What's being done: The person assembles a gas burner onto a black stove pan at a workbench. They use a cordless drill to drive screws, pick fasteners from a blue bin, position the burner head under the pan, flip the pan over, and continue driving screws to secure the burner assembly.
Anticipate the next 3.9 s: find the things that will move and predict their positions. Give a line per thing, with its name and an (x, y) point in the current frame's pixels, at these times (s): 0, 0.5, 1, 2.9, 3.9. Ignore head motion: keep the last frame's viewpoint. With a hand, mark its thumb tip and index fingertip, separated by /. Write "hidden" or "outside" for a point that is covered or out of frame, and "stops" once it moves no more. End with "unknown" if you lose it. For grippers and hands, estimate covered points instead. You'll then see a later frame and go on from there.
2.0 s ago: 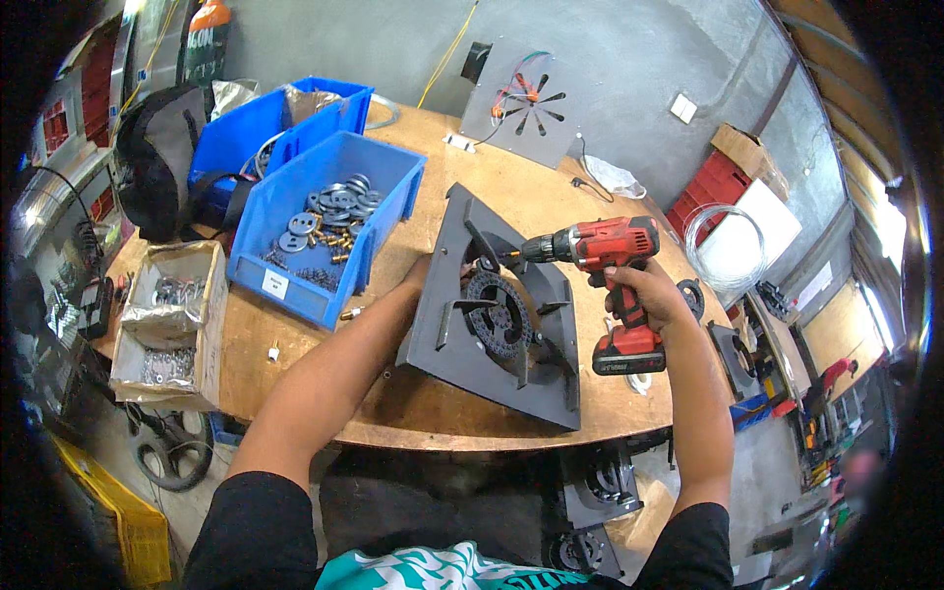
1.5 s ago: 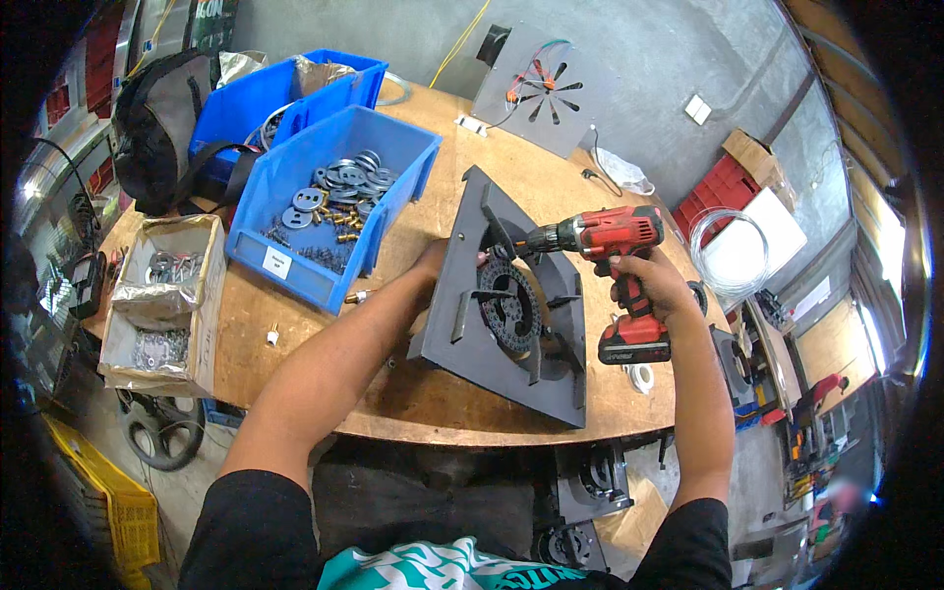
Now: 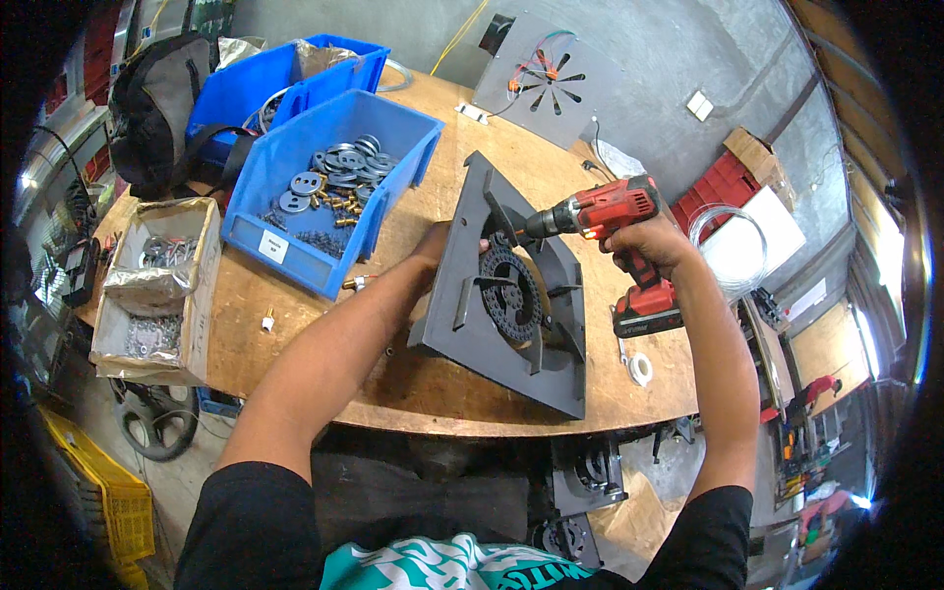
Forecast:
red and black cordless drill: (612, 209) (614, 214) (613, 213) (613, 202) (645, 307)
left hand: (487, 246)/(481, 237) (488, 241)/(483, 234) (488, 237)/(482, 232) (479, 199)/(486, 214) (379, 327)/(396, 312)
right hand: (611, 245)/(606, 225) (610, 249)/(605, 224) (607, 247)/(606, 235) (615, 239)/(611, 229) (649, 343)/(643, 307)

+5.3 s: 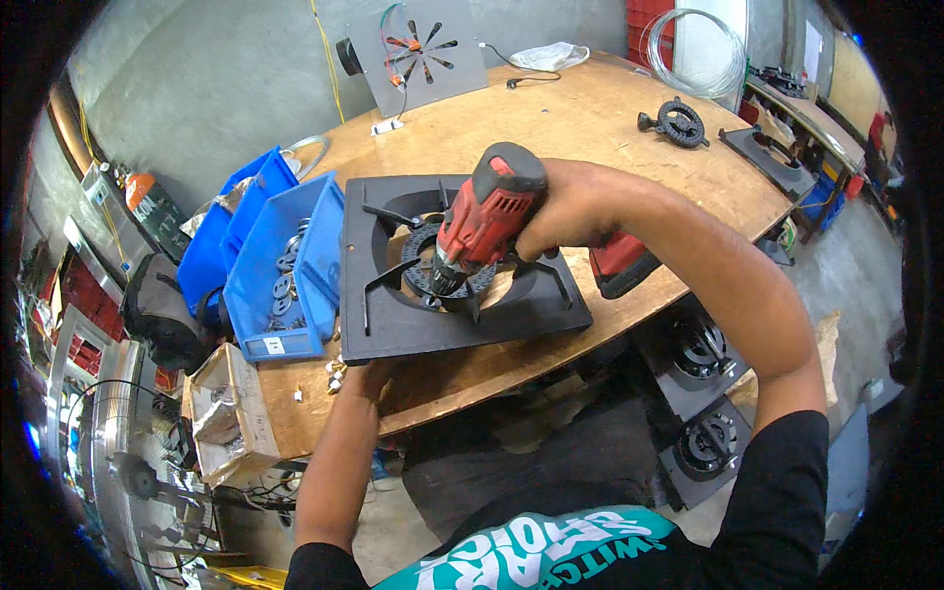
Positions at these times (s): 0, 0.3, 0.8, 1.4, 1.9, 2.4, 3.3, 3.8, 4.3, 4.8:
red and black cordless drill: (490, 214) (492, 207) (493, 199) (493, 195) (497, 198) (482, 206) (469, 198) (697, 199) (780, 286) (806, 421)
black square stove pan with burner: (450, 267) (453, 265) (455, 261) (457, 260) (456, 259) (442, 265) (449, 269) (447, 254) (463, 228) (465, 224)
left hand: (404, 308)/(394, 286) (403, 308)/(393, 288) (410, 323)/(400, 304) (416, 316)/(406, 299) (419, 313)/(410, 298) (333, 285)/(377, 277) (353, 288)/(368, 282) (356, 313)/(332, 253) (391, 213)/(388, 192) (468, 161)/(472, 164)
right hand: (530, 258)/(495, 232) (531, 258)/(502, 237) (527, 249)/(506, 228) (526, 244)/(514, 224) (526, 236)/(506, 215) (535, 239)/(490, 214) (519, 237)/(483, 213) (712, 251)/(696, 202) (793, 348)/(781, 292) (807, 473)/(813, 423)

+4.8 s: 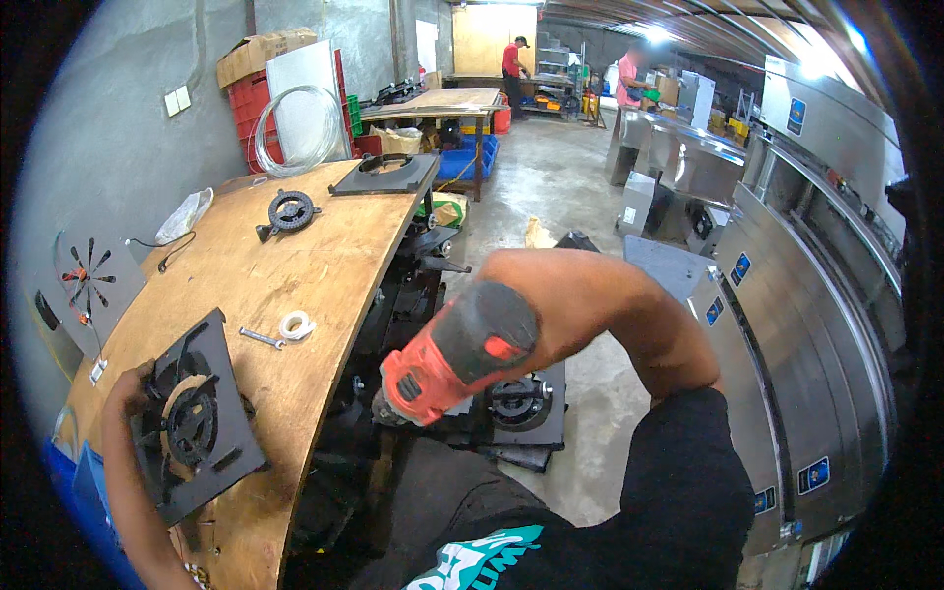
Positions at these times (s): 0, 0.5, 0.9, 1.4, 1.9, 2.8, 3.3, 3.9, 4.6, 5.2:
red and black cordless drill: (457, 354) (482, 346) (433, 328) (385, 290) (145, 288) (127, 363) (125, 371) (123, 371) (118, 366) (120, 359)
black square stove pan with burner: (192, 420) (194, 403) (193, 406) (189, 437) (189, 437) (191, 438) (196, 439) stops
left hand: (155, 369)/(161, 368) (170, 411)/(176, 379) (176, 480)/(173, 440) (143, 499)/(117, 468) (226, 548)/(214, 536) (153, 457)/(153, 446) (152, 460)/(150, 449) (150, 470)/(148, 459) (151, 475)/(149, 465) (173, 464)/(172, 455)
right hand: (512, 375)/(469, 348) (527, 371)/(489, 345) (488, 358)/(455, 328) (430, 310)/(393, 248) (178, 337)/(171, 304) (158, 392)/(146, 386) (157, 397)/(150, 390) (161, 396)/(149, 398) (150, 388)/(145, 389) (151, 379)/(135, 379)

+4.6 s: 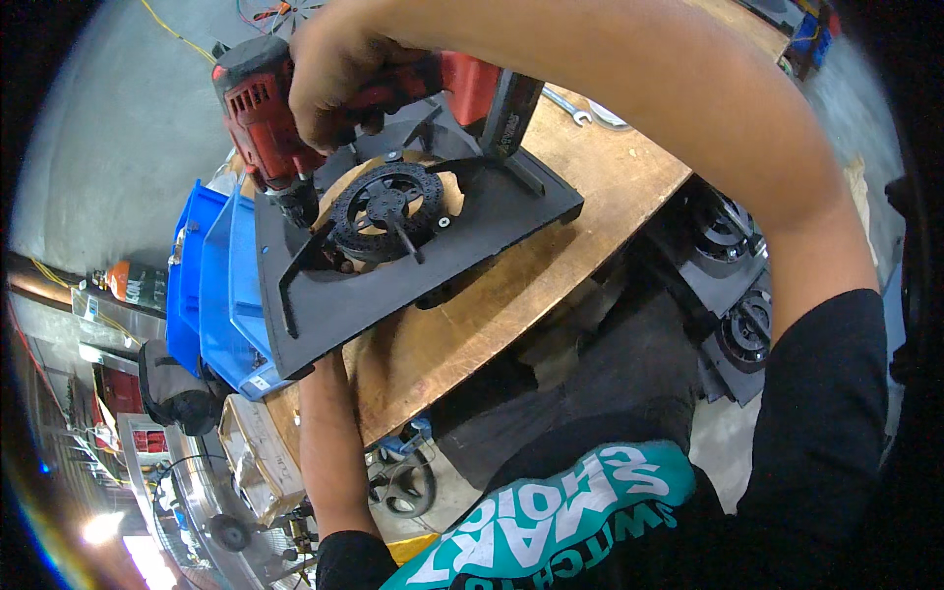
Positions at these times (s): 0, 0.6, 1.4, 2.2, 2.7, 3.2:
red and black cordless drill: (268, 118) (273, 108) (287, 114) (272, 114) (266, 115) (288, 84)
black square stove pan with burner: (389, 215) (401, 210) (424, 207) (427, 207) (421, 206) (412, 186)
left hand: (303, 246)/(307, 230) (345, 232)/(350, 216) (366, 254)/(370, 240) (367, 253)/(370, 238) (364, 249)/(367, 232) (359, 230)/(373, 224)
right hand: (323, 149)/(317, 148) (324, 139)/(298, 135) (328, 140)/(303, 124) (314, 127)/(304, 125) (305, 130)/(307, 119) (326, 101)/(316, 87)

